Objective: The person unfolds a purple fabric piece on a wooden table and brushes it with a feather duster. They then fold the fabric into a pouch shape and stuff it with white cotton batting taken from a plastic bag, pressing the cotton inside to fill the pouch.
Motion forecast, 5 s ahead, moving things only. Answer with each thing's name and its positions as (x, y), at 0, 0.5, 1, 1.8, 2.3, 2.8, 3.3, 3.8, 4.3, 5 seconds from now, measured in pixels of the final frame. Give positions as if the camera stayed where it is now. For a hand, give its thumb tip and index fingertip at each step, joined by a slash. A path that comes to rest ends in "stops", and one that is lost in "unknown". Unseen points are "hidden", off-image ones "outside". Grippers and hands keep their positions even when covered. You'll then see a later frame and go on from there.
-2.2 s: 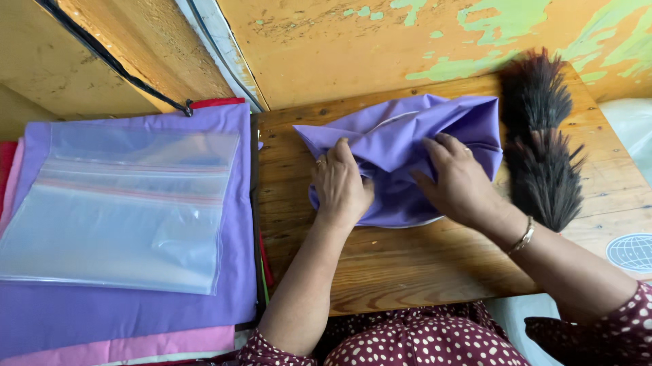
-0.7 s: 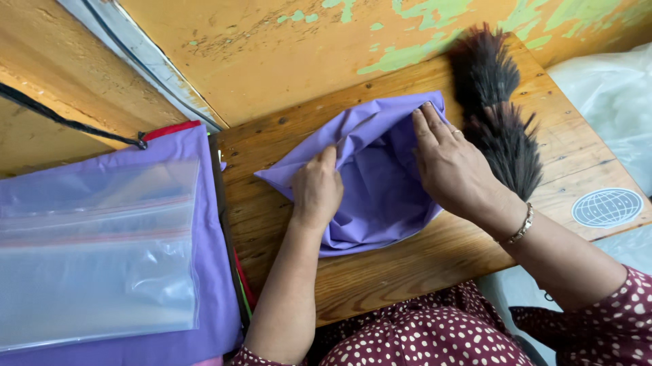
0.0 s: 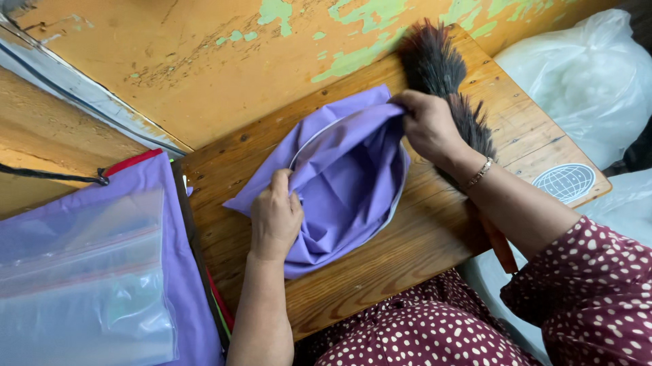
purple fabric pouch with white zipper: (331, 181) (329, 174) (335, 175) (315, 191) (315, 186) (319, 186) (321, 179) stops
wad of white cotton batting: hidden hidden hidden hidden hidden hidden hidden outside outside (650, 258)
large open clear plastic bag: (581, 229) (581, 229) (581, 229) (581, 229) (581, 229) (581, 229) (581, 229) outside (646, 246) outside
left hand: (290, 195)/(291, 174) (297, 166)/(295, 168) (362, 147)/(327, 128) (306, 124)/(298, 130) (309, 148)/(277, 121) (261, 179)/(256, 173) (292, 175)/(276, 167) (586, 257)/(598, 257) (564, 278)/(559, 278) (581, 269)/(585, 265)
right hand: (399, 117)/(384, 102) (378, 117)/(371, 114) (349, 135)/(346, 140) (365, 136)/(367, 139) (348, 142)/(370, 99) (386, 123)/(376, 113) (536, 193)/(526, 148) (615, 265)/outside (541, 274)/(552, 258) (602, 283)/(599, 274)

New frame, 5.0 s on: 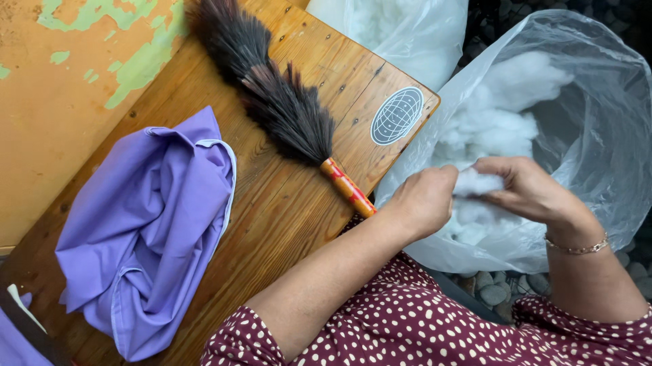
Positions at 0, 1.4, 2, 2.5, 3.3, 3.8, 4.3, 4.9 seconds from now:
wad of white cotton batting: (487, 163) (493, 165) (493, 157) (493, 139) (492, 154) (498, 181) (518, 175) (486, 164)
large open clear plastic bag: (525, 142) (528, 144) (527, 140) (500, 138) (529, 149) (539, 156) (530, 153) (538, 155)
left hand: (442, 195)/(447, 189) (438, 194)/(453, 183) (442, 206)/(457, 189) (446, 223)/(444, 204) (460, 218)/(449, 177) (461, 233)/(465, 161) (430, 214)/(444, 170) (459, 193)/(474, 152)
right hand: (467, 197)/(463, 189) (496, 175)/(489, 168) (489, 176)/(488, 174) (447, 179)/(449, 158) (478, 188)/(480, 182) (522, 187)/(496, 184) (569, 161)/(573, 152) (484, 177)/(475, 149)

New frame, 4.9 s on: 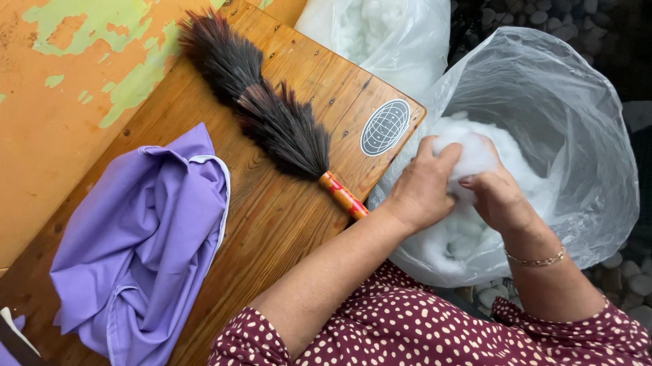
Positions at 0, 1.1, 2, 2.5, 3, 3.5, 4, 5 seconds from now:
purple fabric pouch with white zipper: (143, 244) (143, 244) (143, 244) (143, 244) (143, 244) (143, 244) (162, 239) (134, 230)
wad of white cotton batting: (471, 168) (475, 144) (483, 155) (500, 145) (344, 162) (74, 249) (173, 237) (138, 240)
left hand: (447, 196)/(459, 156) (448, 158)/(454, 126) (461, 168)/(457, 132) (475, 166)/(467, 143) (327, 201)/(311, 177) (49, 269)/(17, 254) (146, 284)/(136, 273) (125, 258)/(90, 256)
right hand: (470, 180)/(460, 153) (447, 237)/(436, 187) (493, 181)/(486, 144) (531, 167)/(525, 153) unknown

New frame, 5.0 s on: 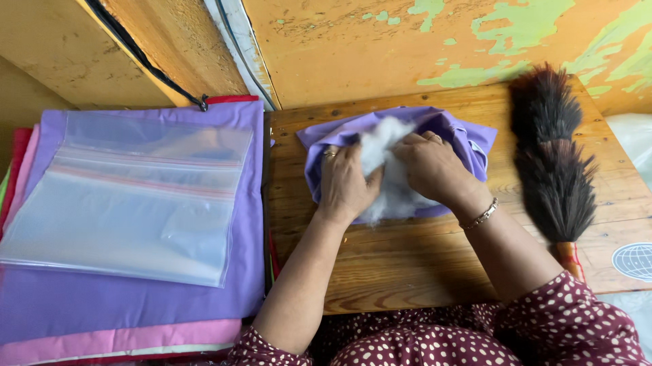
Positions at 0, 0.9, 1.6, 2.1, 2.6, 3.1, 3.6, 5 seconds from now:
purple fabric pouch with white zipper: (397, 161) (397, 159) (402, 160) (404, 159) (389, 154) (376, 139) (377, 136) (401, 163)
wad of white cotton batting: (387, 168) (396, 164) (398, 182) (400, 169) (408, 175) (398, 168) (384, 161) (417, 169)
left hand: (382, 172)/(362, 151) (394, 168)/(390, 127) (377, 183)/(371, 179) (419, 184)/(420, 147) (416, 187)/(397, 186) (386, 169)/(377, 164) (354, 149)/(328, 116) (349, 152)/(341, 141)
right hand: (416, 165)/(392, 151) (410, 180)/(406, 152) (440, 165)/(436, 156) (423, 136)/(420, 112) (441, 134)/(436, 120) (403, 176)/(409, 166) (396, 183)/(396, 163) (410, 226)/(406, 220)

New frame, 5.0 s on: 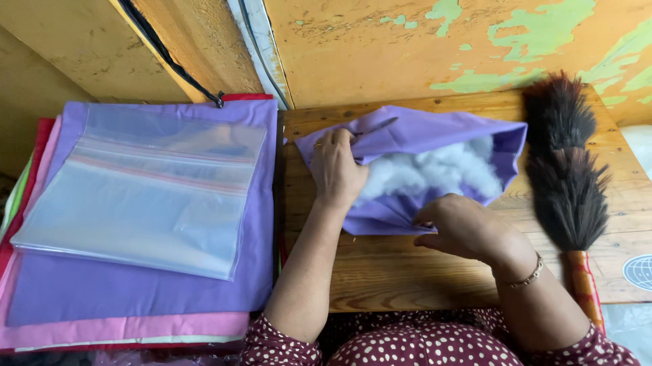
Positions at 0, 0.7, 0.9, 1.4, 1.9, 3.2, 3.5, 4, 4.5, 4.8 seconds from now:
purple fabric pouch with white zipper: (413, 166) (427, 167) (423, 167) (417, 166) (417, 167) (411, 171) (411, 171) (406, 173) stops
wad of white cotton batting: (428, 173) (473, 181) (462, 187) (468, 169) (468, 183) (445, 191) (456, 190) (425, 200) (428, 181) (423, 193)
left hand: (361, 154)/(353, 142) (400, 165)/(382, 164) (398, 180)/(379, 156) (410, 195)/(402, 143) (416, 182)/(396, 149) (409, 174)/(397, 146) (403, 178)/(394, 148) (379, 189)/(381, 151) (387, 171)/(386, 165) (406, 182)/(395, 138)
right hand: (419, 229)/(415, 222) (403, 172)/(422, 183) (372, 225)/(374, 213) (418, 198)/(420, 183) (390, 214)/(403, 195) (382, 191)/(386, 184) (408, 211)/(404, 208) (470, 184)/(469, 182) (463, 150)/(468, 114) (434, 194)/(432, 182)

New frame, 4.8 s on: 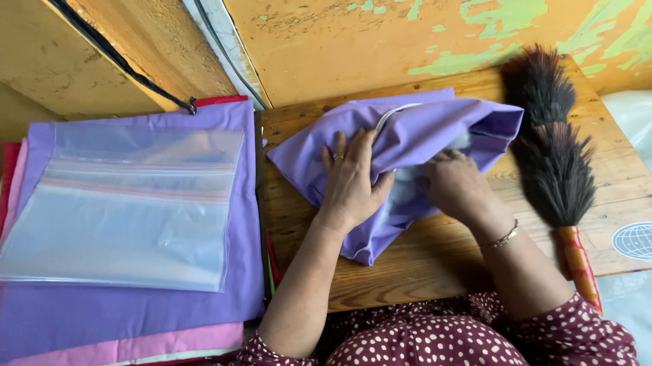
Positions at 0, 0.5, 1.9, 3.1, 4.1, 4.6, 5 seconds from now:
purple fabric pouch with white zipper: (389, 163) (384, 162) (380, 158) (380, 160) (375, 163) (407, 145) (407, 143)
wad of white cotton batting: (410, 183) (399, 184) (425, 161) (411, 186) (417, 181) (400, 179) (436, 184)
left hand: (390, 174)/(375, 130) (386, 176)/(366, 132) (374, 184)/(386, 139) (389, 194)/(397, 154) (387, 215)/(381, 144) (378, 192)/(367, 134) (357, 190)/(352, 147)
right hand: (421, 183)/(418, 171) (405, 172)/(404, 163) (417, 195)/(405, 172) (451, 160)/(438, 153) (451, 152)/(450, 117) (432, 202)/(425, 187) (390, 201)/(373, 188)

